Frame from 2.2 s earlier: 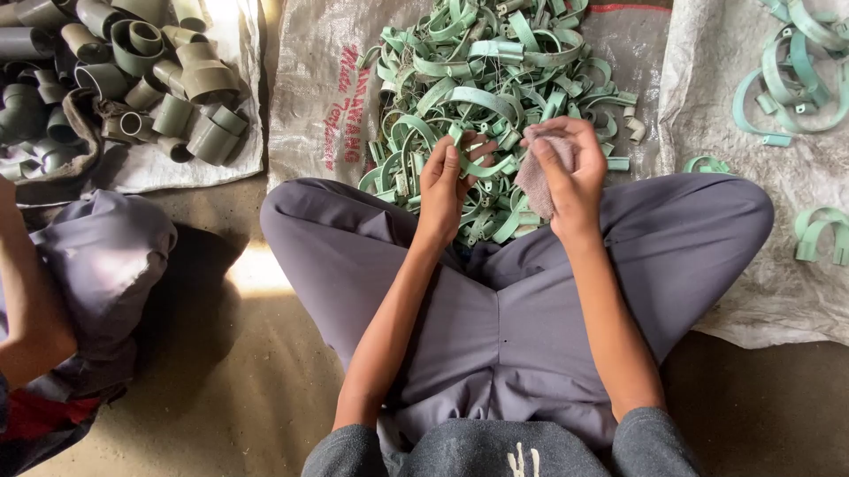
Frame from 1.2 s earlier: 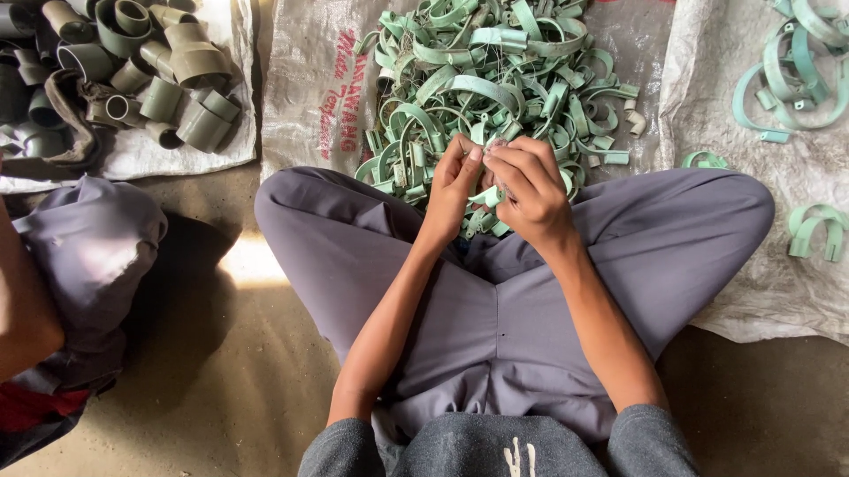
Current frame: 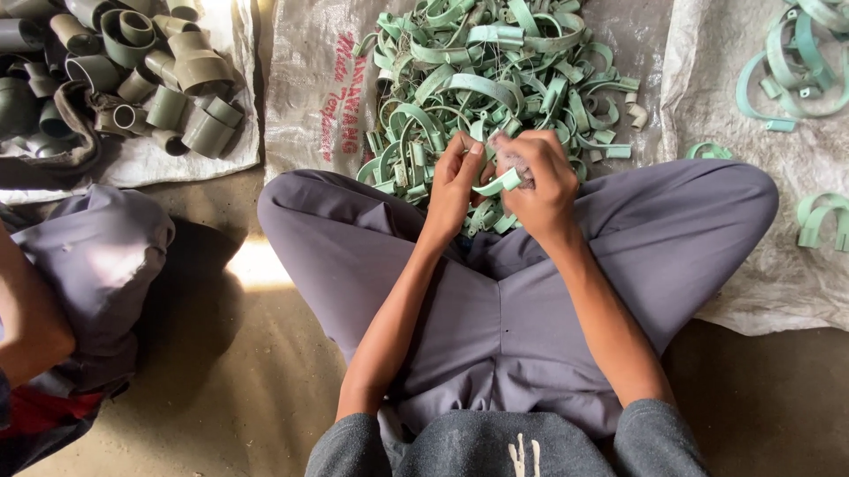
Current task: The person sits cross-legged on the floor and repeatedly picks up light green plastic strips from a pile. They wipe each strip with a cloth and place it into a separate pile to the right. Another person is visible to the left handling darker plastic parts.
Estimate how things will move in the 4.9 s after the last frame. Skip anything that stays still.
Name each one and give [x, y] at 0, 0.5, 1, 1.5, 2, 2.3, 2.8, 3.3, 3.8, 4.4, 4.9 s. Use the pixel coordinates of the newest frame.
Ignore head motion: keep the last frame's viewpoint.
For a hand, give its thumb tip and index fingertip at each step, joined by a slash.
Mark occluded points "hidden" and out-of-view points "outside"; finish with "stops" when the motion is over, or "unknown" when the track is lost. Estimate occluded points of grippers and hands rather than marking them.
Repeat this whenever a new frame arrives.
pinkish-brown cloth: [512, 162] [496, 172] [491, 176] [523, 175] [522, 179] [519, 176] [537, 195] hidden hidden [518, 188] [552, 221]
small green curved plastic strip: [488, 184] [483, 190] [479, 193] [493, 193] [501, 188] [496, 188] [482, 172] [487, 167] [490, 167] [480, 183] [466, 166]
left hand: [477, 144]/[485, 163] [462, 142]/[481, 164] [455, 145]/[482, 163] [524, 200]/[515, 128] [526, 202]/[517, 121] [532, 208]/[489, 107] [526, 216]/[479, 114] [525, 206]/[472, 99] [517, 184]/[481, 104] [521, 234]/[501, 140] [508, 213]/[479, 125]
right hand: [503, 147]/[502, 145] [492, 162]/[490, 158] [487, 175]/[478, 160] [502, 164]/[509, 147] [516, 191]/[503, 148] [508, 195]/[493, 148] [512, 193]/[504, 161] [493, 206]/[476, 173] [516, 160]/[495, 144] [482, 190]/[479, 184] [545, 194]/[541, 186]

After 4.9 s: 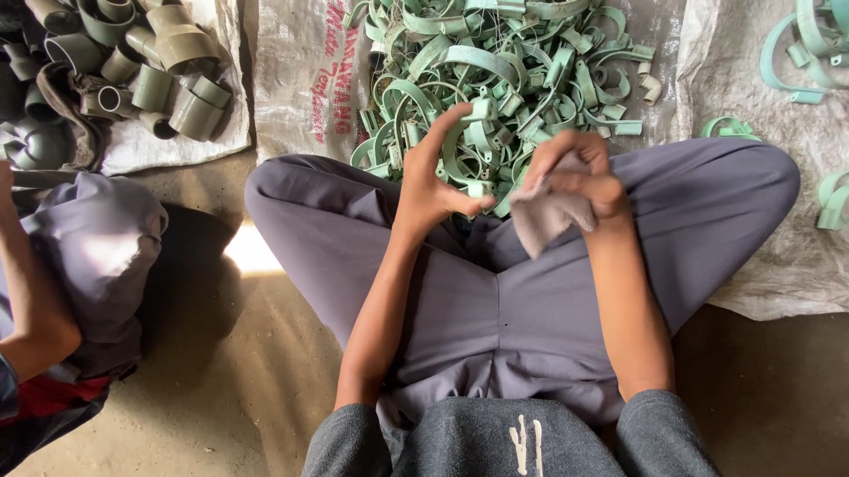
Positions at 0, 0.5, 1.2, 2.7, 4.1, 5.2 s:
pinkish-brown cloth: [548, 212] [567, 141] [530, 159] [536, 155] outside hidden
small green curved plastic strip: [454, 152] [477, 132] [464, 127] [463, 167] outside outside
left hand: [499, 204]/[468, 106] [415, 118]/[496, 111] [422, 120]/[494, 106] [410, 124]/[510, 117] [573, 162]/[558, 101] [584, 177]/[609, 139]
right hand: [541, 182]/[537, 173] [569, 113]/[572, 100] [496, 139]/[496, 132] [520, 151]/[513, 154] outside outside

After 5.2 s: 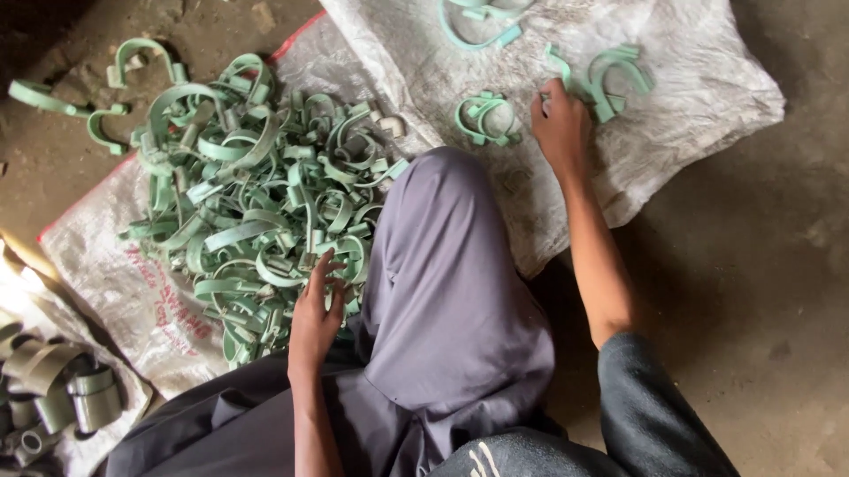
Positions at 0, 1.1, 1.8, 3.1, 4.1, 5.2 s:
pinkish-brown cloth: hidden hidden [363, 210] [296, 286] hidden [268, 313]
small green curved plastic strip: [558, 66] [446, 129] stops
large pale blue-green curved plastic strip: [240, 232] [240, 232] [240, 232] [240, 232] [238, 229] [224, 218]
left hand: [341, 290]/[333, 252] [298, 326]/[295, 313] [263, 341]/[271, 326] [294, 312]/[299, 297] [281, 323]/[288, 304] [222, 350]/[223, 330]
right hand: [536, 95]/[544, 103] [192, 301]/[177, 269] [314, 185]/[334, 169] [261, 269]/[262, 261] [231, 271]/[225, 253] [210, 283]/[198, 266]

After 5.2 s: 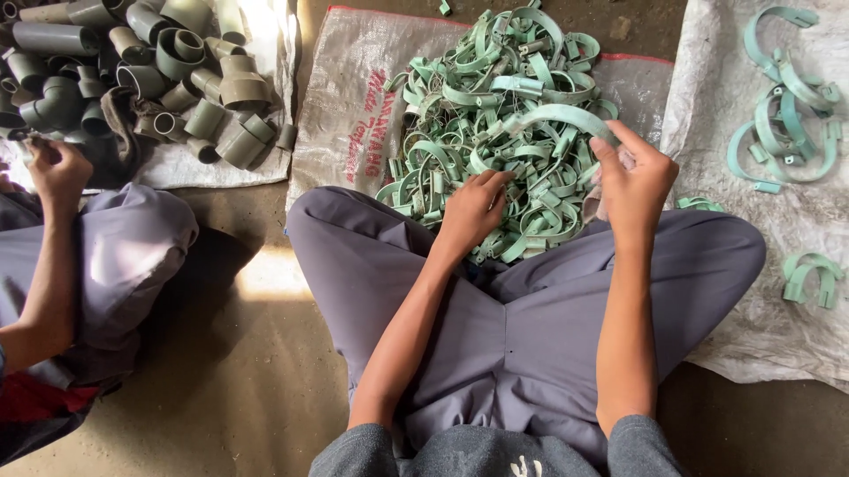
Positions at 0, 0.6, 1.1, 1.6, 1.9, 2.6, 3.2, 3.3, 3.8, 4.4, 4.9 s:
pinkish-brown cloth: [600, 196] [551, 204] [510, 211] [539, 197] [600, 167] [598, 172] [546, 172] [541, 175] [599, 158] [616, 181] [589, 187]
large pale blue-green curved plastic strip: [570, 115] [520, 147] [482, 138] [497, 121] [553, 146] [568, 124] [544, 124] [539, 127] [546, 144] [540, 155] [531, 157]
left hand: [502, 192]/[513, 180] [508, 175]/[513, 161] [493, 167]/[494, 159] [493, 176]/[488, 153] [514, 188]/[516, 156] [521, 169]/[526, 142] [508, 174]/[507, 144] [507, 175]/[505, 146] [510, 184]/[514, 155] [517, 183]/[521, 162] [506, 179]/[511, 160]
right hand: [596, 142]/[608, 124] [523, 169]/[539, 153] [492, 185]/[497, 174] [554, 168]/[545, 153] [633, 165]/[647, 130] [651, 157]/[635, 126] [562, 167]/[563, 153] [556, 166]/[551, 151] [609, 156]/[616, 156] [579, 151]/[568, 136] [572, 162]/[563, 144]

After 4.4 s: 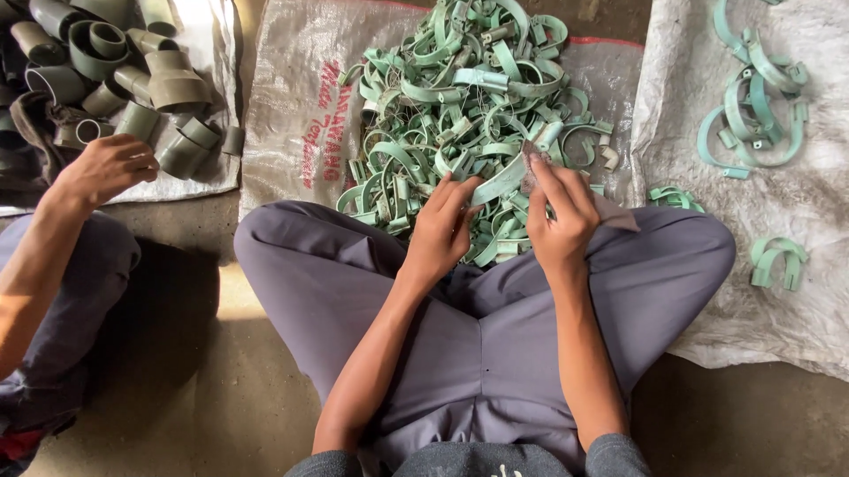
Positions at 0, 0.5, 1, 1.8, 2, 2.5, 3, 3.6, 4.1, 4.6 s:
pinkish-brown cloth: [584, 205] [556, 208] [502, 214] [535, 204] [496, 203] [496, 213] hidden hidden hidden hidden
large pale blue-green curved plastic strip: [500, 182] [493, 180] [492, 177] [490, 183] [483, 186] [486, 189] [502, 193] [502, 188] [512, 188] [507, 192]
left hand: [479, 203]/[482, 180] [467, 199]/[471, 179] [459, 198]/[468, 177] [465, 198]/[471, 179] [467, 203]/[471, 184] [464, 205]/[469, 187] [468, 214]/[473, 192] stops
right hand: [544, 171]/[531, 156] [537, 179]/[526, 161] [495, 194]/[481, 175] [539, 177]/[520, 162] [508, 192]/[489, 178] [517, 198]/[496, 181] [491, 214]/[462, 210] [540, 193]/[523, 182] [533, 208]/[506, 200] [554, 192]/[530, 181]

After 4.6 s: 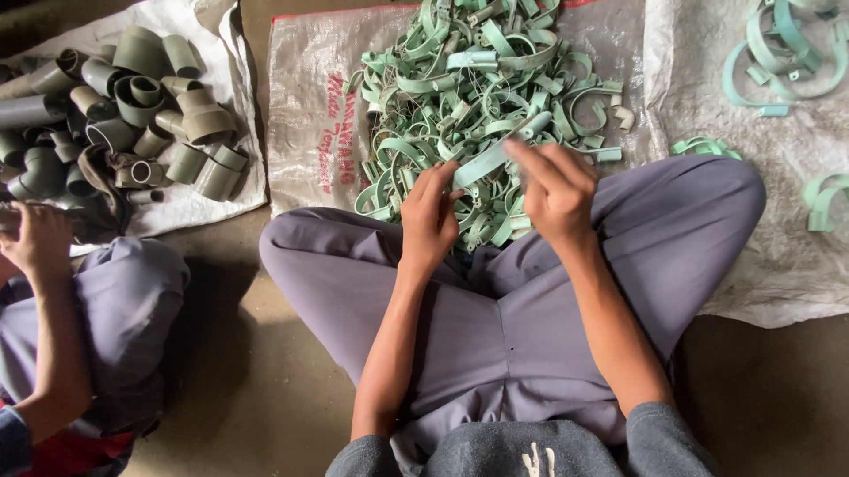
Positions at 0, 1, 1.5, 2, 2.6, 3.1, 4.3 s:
pinkish-brown cloth: hidden hidden hidden [487, 183] [527, 198] [539, 192] [505, 205]
large pale blue-green curved plastic strip: [488, 159] [467, 166] [474, 164] [476, 168] [495, 161] [494, 161] [468, 167]
left hand: [457, 185]/[459, 164] [452, 184]/[452, 163] [456, 185]/[458, 167] [459, 191]/[460, 167] [476, 197]/[471, 161] [470, 190]/[467, 163] [448, 186]/[450, 166]
right hand: [534, 152]/[507, 145] [506, 163]/[479, 150] [499, 167]/[477, 156] [490, 178]/[475, 156] [532, 148]/[525, 135] [541, 146]/[542, 135] [501, 167]/[481, 151]

